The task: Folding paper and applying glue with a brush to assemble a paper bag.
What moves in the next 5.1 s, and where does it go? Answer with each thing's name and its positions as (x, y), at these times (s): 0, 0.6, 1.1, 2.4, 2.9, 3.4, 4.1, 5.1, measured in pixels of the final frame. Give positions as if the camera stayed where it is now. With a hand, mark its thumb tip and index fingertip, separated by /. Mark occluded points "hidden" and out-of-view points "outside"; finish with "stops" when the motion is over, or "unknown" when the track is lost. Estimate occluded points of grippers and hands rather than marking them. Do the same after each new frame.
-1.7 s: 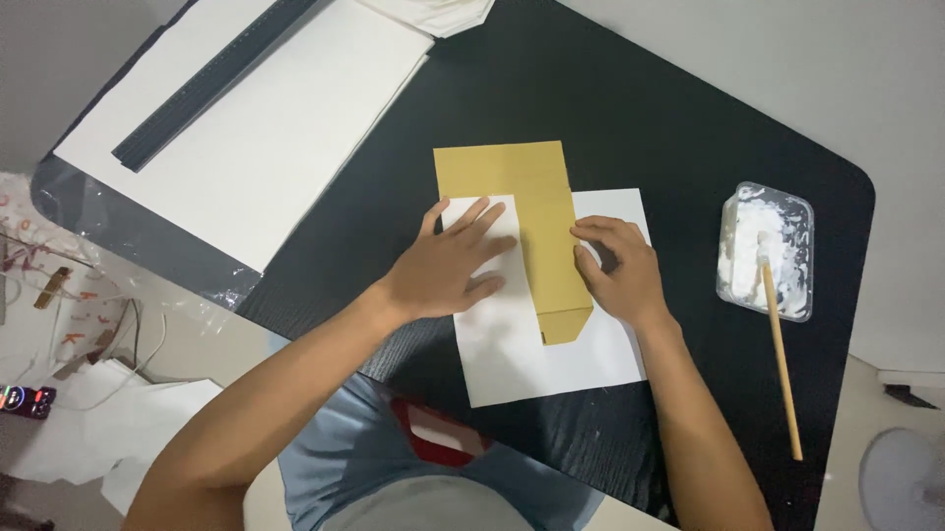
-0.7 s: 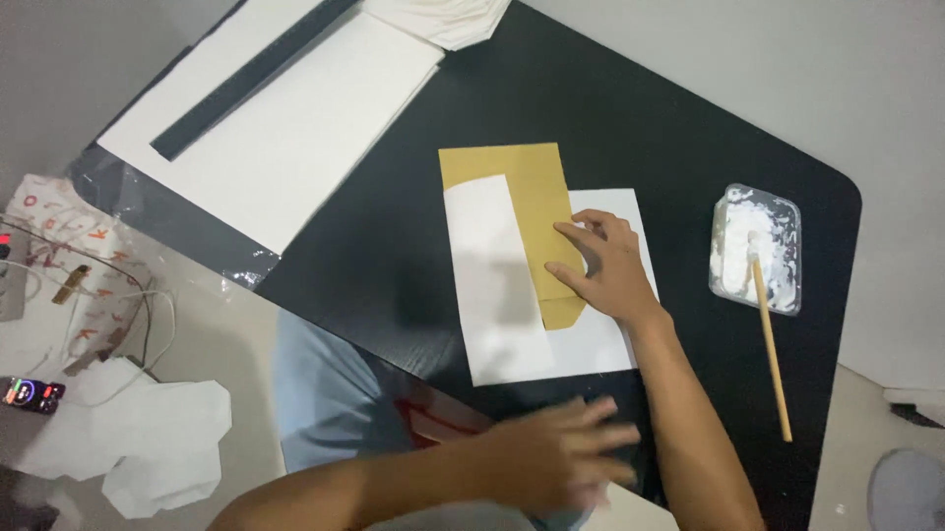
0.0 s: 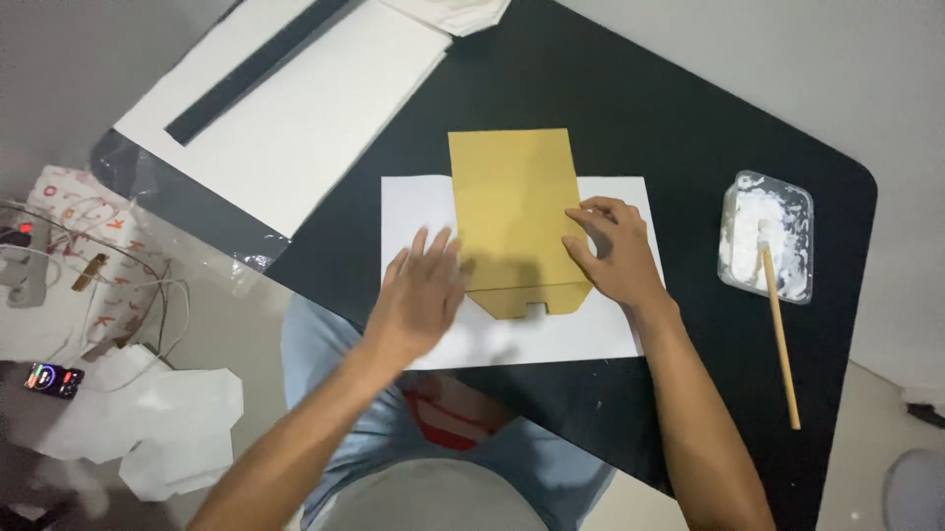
white paper sheet: (517, 277) (520, 256) stops
left hand: (461, 284)/(456, 242) (468, 224)/(458, 195) (467, 223)/(459, 192) (473, 232)/(460, 191) (472, 225)/(460, 190) (471, 223)/(462, 192) (423, 213)/(382, 185) (412, 228)/(394, 251)
right hand: (564, 237)/(567, 213) (570, 231)/(573, 213) (575, 230)/(577, 215) (578, 230)/(578, 211) (578, 229)/(576, 212) (578, 229)/(577, 210) (579, 229)/(579, 210) (580, 228)/(605, 179)

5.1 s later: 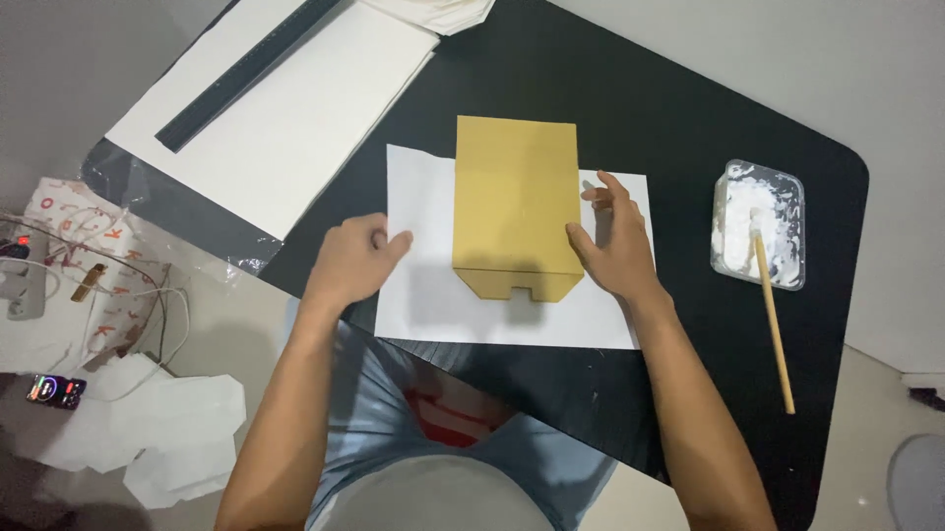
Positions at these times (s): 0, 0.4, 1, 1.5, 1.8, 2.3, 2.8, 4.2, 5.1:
white paper sheet: (514, 254) (532, 258) (546, 257) stops
left hand: (407, 230)/(390, 253) (474, 214)/(466, 237) (485, 245)/(479, 203) (501, 259)/(503, 209) (499, 261)/(507, 213) (502, 266)/(515, 221) (484, 224)/(490, 209) (445, 234)/(467, 210) (447, 252)/(466, 226)
right hand: (574, 226)/(598, 176) (575, 226)/(596, 181) (576, 223)/(593, 183) (573, 225)/(582, 193) (569, 229)/(575, 204) (561, 229)/(530, 205) (547, 230)/(516, 213) stops

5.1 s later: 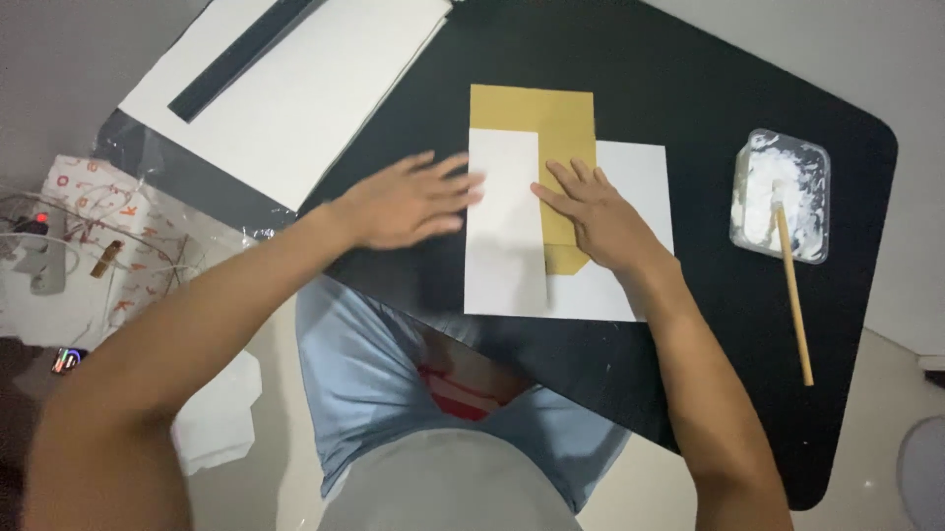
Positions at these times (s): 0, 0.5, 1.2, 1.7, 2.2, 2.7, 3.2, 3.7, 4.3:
white paper sheet: (558, 230) (559, 236) (560, 235) (562, 238) (559, 241) (551, 233) (563, 229) (529, 236) (526, 235)
yellow cardboard template: (543, 173) (543, 173) (543, 173) (543, 173) (528, 179) (513, 120) stops
left hand: (457, 226)/(477, 199) (499, 243)/(525, 216) (456, 294)/(480, 265) (473, 280)/(498, 257) (485, 237)/(507, 216) (485, 217)/(506, 210) (489, 205)/(503, 208) (490, 208)/(509, 200) (493, 210)/(506, 191)
right hand: (563, 202)/(530, 185) (564, 206)/(531, 191) (561, 208)/(529, 194) (562, 210)/(526, 198) (564, 207)/(521, 199) (599, 185)/(631, 168) (657, 185)/(669, 190) (563, 205)/(564, 201) (505, 223)/(514, 212)

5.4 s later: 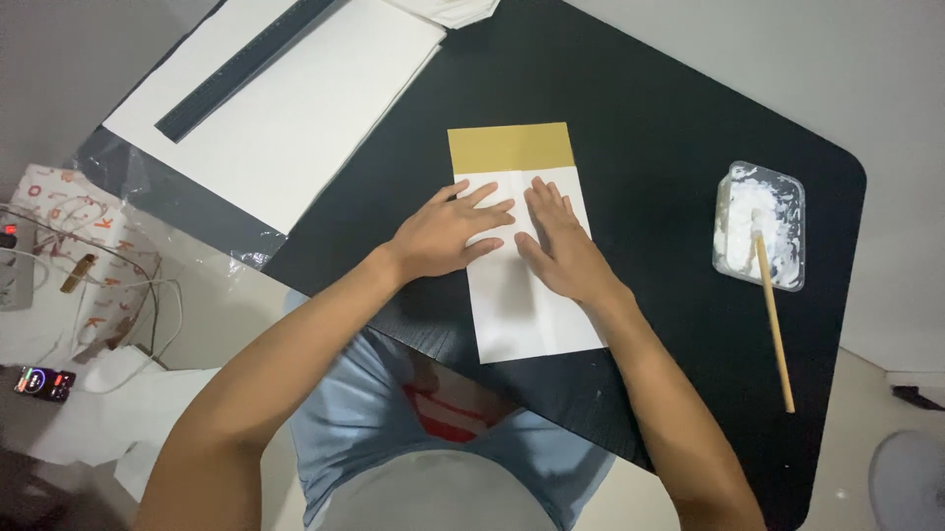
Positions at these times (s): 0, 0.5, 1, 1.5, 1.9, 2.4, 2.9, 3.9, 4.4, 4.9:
left hand: (502, 242)/(517, 219) (501, 241)/(518, 220) (493, 232)/(510, 223) (488, 223)/(515, 202) (475, 266)/(490, 251) (481, 416)/(485, 405) (474, 378)/(482, 358) (484, 395)/(485, 383) (497, 314)/(511, 284) (479, 321)/(504, 298)
right hand: (514, 231)/(531, 192) (523, 234)/(528, 197) (522, 236)/(523, 200) (524, 234)/(513, 199) stops

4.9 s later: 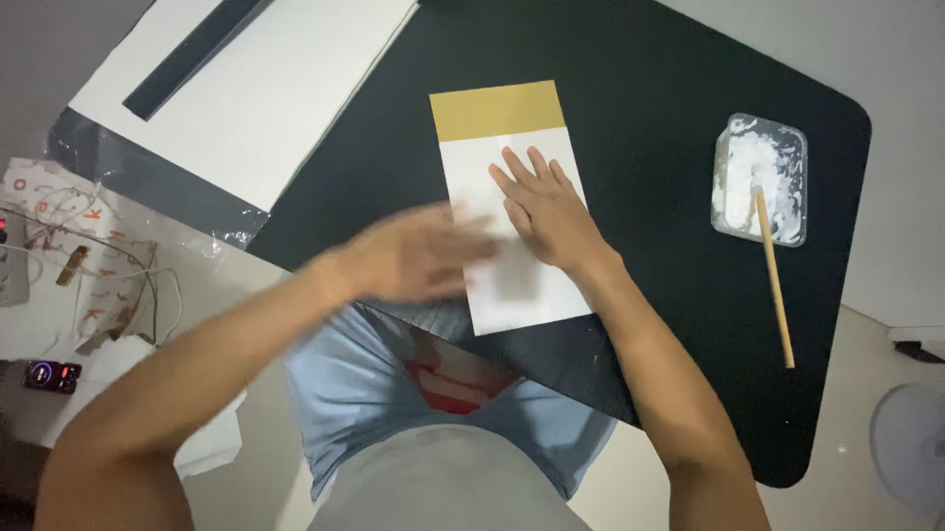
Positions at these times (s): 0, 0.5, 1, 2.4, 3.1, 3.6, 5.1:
left hand: (463, 292)/(488, 268) (463, 327)/(482, 309) (479, 283)/(494, 248) (461, 262)/(451, 261) (473, 322)/(466, 320) (468, 247)/(474, 235) (471, 213)/(498, 216)
right hand: (509, 200)/(493, 167) (508, 199)/(494, 171) (509, 197)/(493, 168) (508, 199)/(492, 170) (510, 198)/(495, 171) (508, 196)/(491, 166) (578, 260)/(615, 273)

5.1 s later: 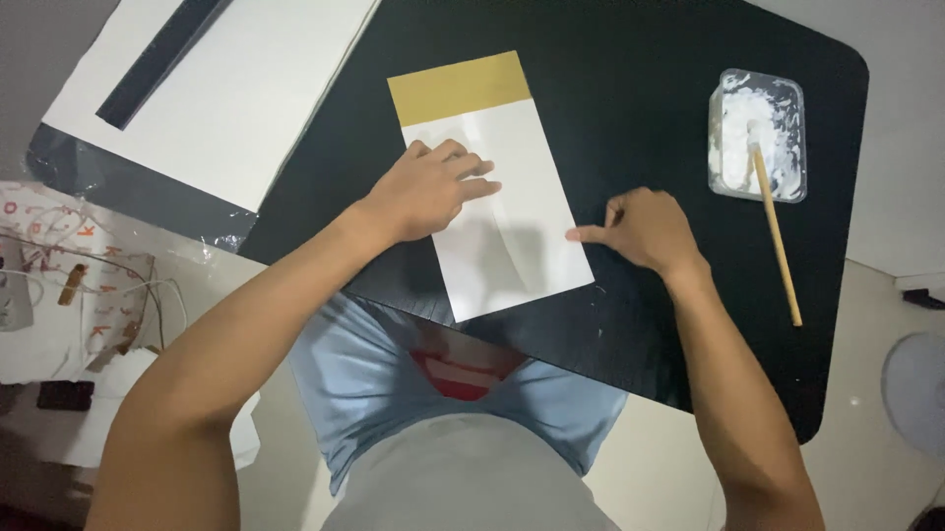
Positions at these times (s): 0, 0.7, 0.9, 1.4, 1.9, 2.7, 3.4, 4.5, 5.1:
white paper sheet: (496, 207) (499, 206) (495, 212) (494, 207) (495, 211) (493, 218) (537, 217) (523, 230) (525, 232)
yellow cardboard template: (459, 89) (459, 89) (459, 89) (459, 89) (459, 89) (446, 94) (492, 146) stops
wooden glue brush: (775, 229) (775, 229) (775, 229) (775, 229) (775, 229) (775, 229) (775, 229) (837, 202) outside
left hand: (459, 192)/(487, 192) (462, 192)/(483, 194) (458, 189)/(479, 195) (454, 190)/(474, 195) (455, 194)/(477, 199) (459, 213)/(470, 210) (465, 199)/(483, 195) (544, 167)/(555, 169) (560, 158)/(569, 159)
right hand: (575, 231)/(613, 241) (564, 160)/(602, 178) (534, 109)/(572, 128) (566, 206)/(611, 219) (579, 300)/(617, 295) (544, 292)/(546, 281) (654, 224)/(659, 215) (816, 198)/(824, 190) outside/(918, 169)

